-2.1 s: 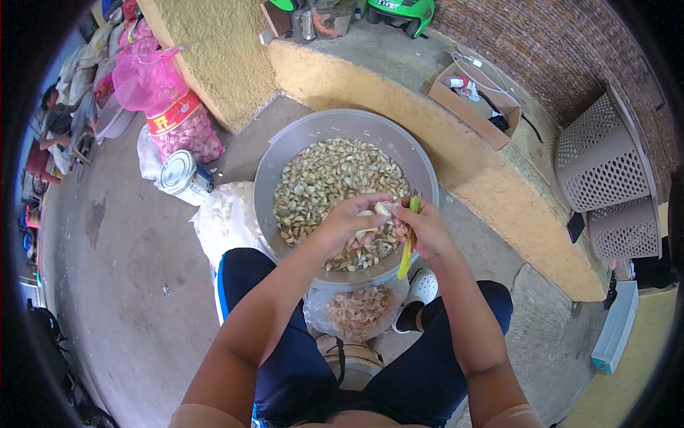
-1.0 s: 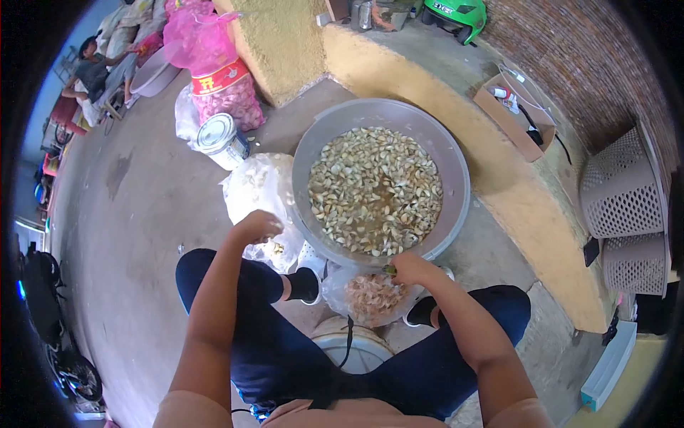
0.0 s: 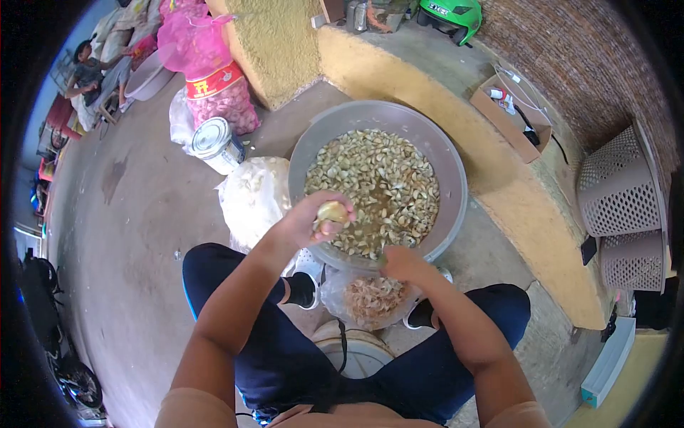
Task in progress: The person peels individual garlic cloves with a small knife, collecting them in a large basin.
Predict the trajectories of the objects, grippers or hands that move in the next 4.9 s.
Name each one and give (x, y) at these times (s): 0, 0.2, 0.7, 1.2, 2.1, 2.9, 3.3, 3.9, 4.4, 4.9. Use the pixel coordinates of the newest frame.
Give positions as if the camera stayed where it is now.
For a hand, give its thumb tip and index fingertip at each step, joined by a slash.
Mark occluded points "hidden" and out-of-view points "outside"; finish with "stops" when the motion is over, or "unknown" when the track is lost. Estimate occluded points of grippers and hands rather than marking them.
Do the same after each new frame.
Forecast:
small yellow-green knife: (384, 260) (419, 229) (442, 225) (447, 231) (432, 220) (427, 221) stops
garlic clove: (332, 212) (367, 215) (413, 203) (418, 195) (411, 212) (408, 214) (407, 213) (404, 218) (409, 209) (397, 199)
left hand: (337, 193)/(349, 208) (371, 190)/(377, 209) (412, 180)/(419, 199) (413, 197)/(420, 196) (406, 223)/(410, 205) (407, 221)/(403, 205) (404, 218)/(403, 204) (399, 227)/(405, 213) (401, 223)/(415, 198) (398, 207)/(398, 187)
right hand: (381, 271)/(387, 257) (396, 222)/(402, 213) (422, 219)/(430, 210) (429, 216)/(437, 212) (407, 222)/(425, 228) (401, 220)/(416, 228) (402, 218)/(413, 228) (403, 224)/(420, 228) (402, 224)/(421, 221) (404, 221)/(416, 222)

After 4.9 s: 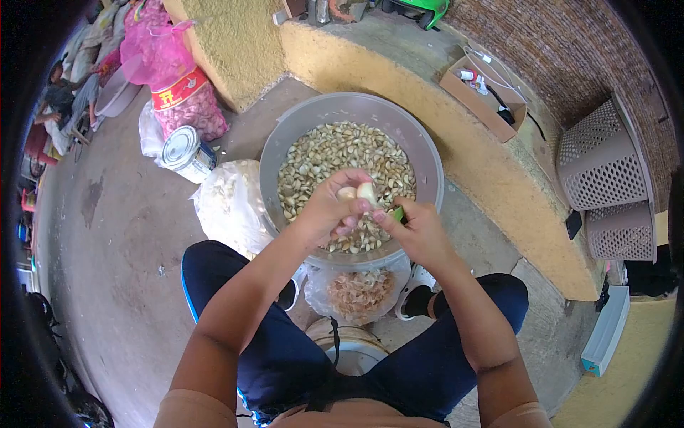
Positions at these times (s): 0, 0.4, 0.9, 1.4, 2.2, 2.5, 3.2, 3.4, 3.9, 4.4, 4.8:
small yellow-green knife: (399, 215) (405, 220) (403, 223) (403, 238) (421, 221) (417, 216) (410, 211) (405, 211) (398, 227) (381, 217) (363, 265)
garlic clove: (367, 194) (361, 186) (372, 196) (374, 205) (368, 190) (361, 184) (375, 203) (372, 199) (366, 192) (361, 190) (298, 200)
left hand: (368, 203)/(367, 181) (355, 187)/(362, 170) (369, 196)/(375, 184) (365, 200)/(383, 198) (360, 189)/(369, 189) (351, 185)/(360, 185) (373, 212)/(376, 198) (369, 207)/(373, 193) (361, 200)/(365, 186) (355, 197)/(357, 183) (297, 204)/(298, 200)
right hand: (375, 217)/(389, 216) (378, 214)/(381, 209) (376, 216)/(381, 210) (379, 216)/(382, 219) (399, 200)/(403, 201) (392, 209)/(399, 208) (390, 200)/(395, 201) (386, 204)/(392, 209) (374, 205)/(380, 213) (365, 220)/(374, 217) (367, 271)/(371, 263)

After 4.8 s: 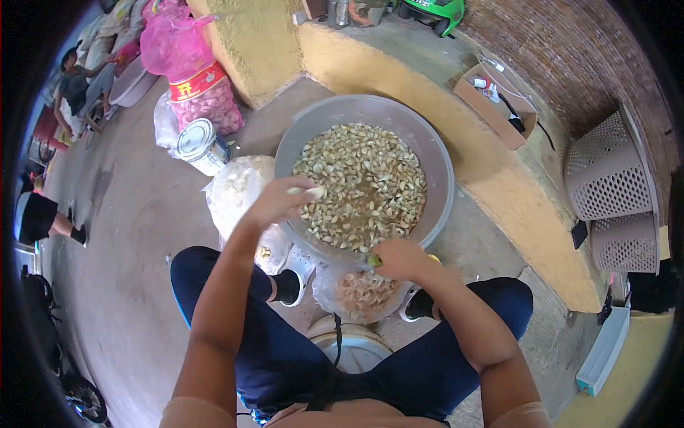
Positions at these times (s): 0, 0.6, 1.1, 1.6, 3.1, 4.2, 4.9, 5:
small yellow-green knife: (374, 260) (366, 286) (370, 264) (412, 222) (435, 206) (434, 224) (438, 219) (439, 215)
garlic clove: hidden hidden (317, 204) (376, 202) (386, 168) (406, 194) (393, 205) (386, 199)
left hand: (314, 196)/(315, 192) (240, 235)/(234, 230) (313, 194)/(332, 194) (368, 194)/(378, 191) (377, 172)/(387, 170) (404, 207)/(403, 191) (393, 191)/(405, 197) (385, 188)/(399, 194)
right hand: (378, 266)/(382, 259) (379, 294)/(378, 286) (370, 278)/(380, 270) (385, 216)/(396, 210) (417, 203)/(419, 199) (423, 187)/(417, 190) (423, 192)/(420, 193) (421, 199)/(422, 199)

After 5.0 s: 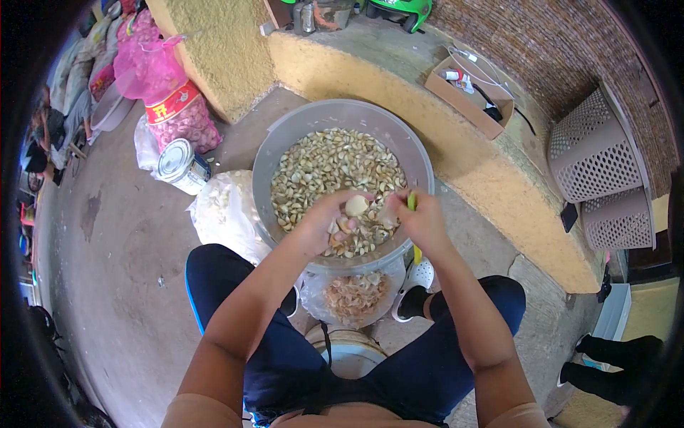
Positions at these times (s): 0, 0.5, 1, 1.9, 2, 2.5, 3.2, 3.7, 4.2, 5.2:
small yellow-green knife: (414, 216) (366, 273) (358, 266) (376, 256) (379, 255) (396, 234) (389, 225) (402, 242) (403, 233) (395, 226)
garlic clove: (356, 205) (298, 221) hidden hidden hidden hidden hidden hidden hidden hidden
garlic clove: hidden hidden hidden (351, 220) (352, 212) (366, 208) (368, 220) (374, 217) (366, 208) (369, 227)
left hand: (352, 195)/(369, 199) (300, 227)/(304, 213) (230, 254)/(227, 253) (347, 213)/(348, 206) (359, 211)/(356, 200) (359, 213)/(359, 201) (355, 219)/(352, 214) (363, 223)/(362, 218) (360, 210)/(362, 203) (363, 213)/(368, 237)
right hand: (393, 202)/(394, 202) (373, 284)/(377, 274) (356, 279)/(364, 267) (349, 229)/(350, 221) (357, 224)/(354, 219) (373, 222)/(378, 209) (374, 221)/(372, 206) (379, 217)/(372, 210) (372, 219)/(381, 215) (368, 247)/(383, 224)

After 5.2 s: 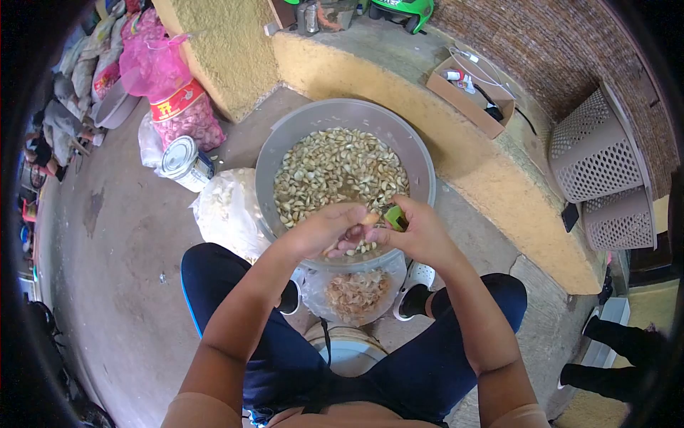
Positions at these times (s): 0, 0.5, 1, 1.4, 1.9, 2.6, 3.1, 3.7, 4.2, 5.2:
small yellow-green knife: (395, 218) (386, 235) (385, 237) (384, 239) (386, 232) (382, 230) (406, 219) (407, 237) (403, 235) (396, 233)
garlic clove: (370, 218) (370, 242) (368, 242) (369, 244) (369, 233) (368, 212) (381, 203) (380, 208) (379, 211) (373, 213)
left hand: (364, 204)/(368, 228) (368, 229)/(370, 252) (365, 226)/(369, 250) (367, 231)/(365, 251) (364, 221)/(361, 244) (358, 201)/(369, 221) (376, 212)/(372, 220) (364, 204)/(366, 198) (368, 218)/(366, 213) (360, 209)/(358, 208)
right hand: (368, 238)/(384, 217) (363, 263)/(377, 243) (360, 259)/(370, 242) (358, 261)/(376, 242) (360, 246)/(385, 238) (360, 237)/(386, 229) (381, 213)/(384, 204) (380, 217)/(379, 206) (376, 219)/(379, 214) (370, 221)/(377, 216)

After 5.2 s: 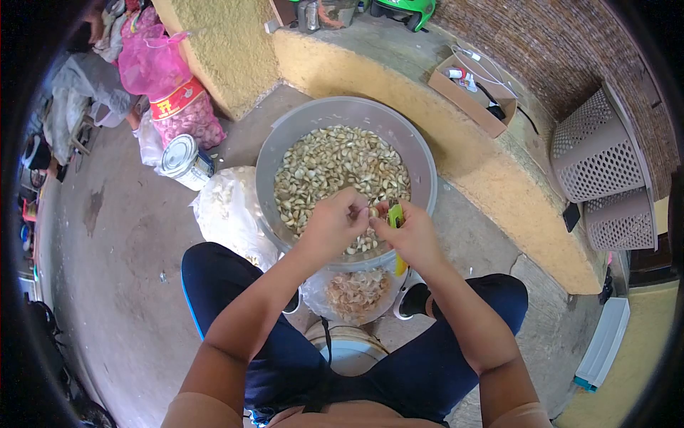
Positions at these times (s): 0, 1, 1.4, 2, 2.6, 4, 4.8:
small yellow-green knife: (398, 233) (394, 242) (393, 249) (388, 275) (410, 277) (387, 235) (398, 318)
garlic clove: (374, 213) (386, 199) (377, 213) (369, 238) (395, 246) hidden (361, 302)
left hand: (361, 208)/(359, 208) (363, 214)/(360, 214) (370, 221)/(367, 212) (351, 233)/(354, 230) (349, 281)/(349, 276) (331, 273)/(331, 265) (349, 291)/(353, 284)
right hand: (371, 221)/(378, 215) (391, 199)/(384, 193) (382, 212)/(379, 210) (376, 238)/(368, 235) (397, 247)/(395, 244) (378, 196)/(376, 201) (373, 306)/(376, 296)

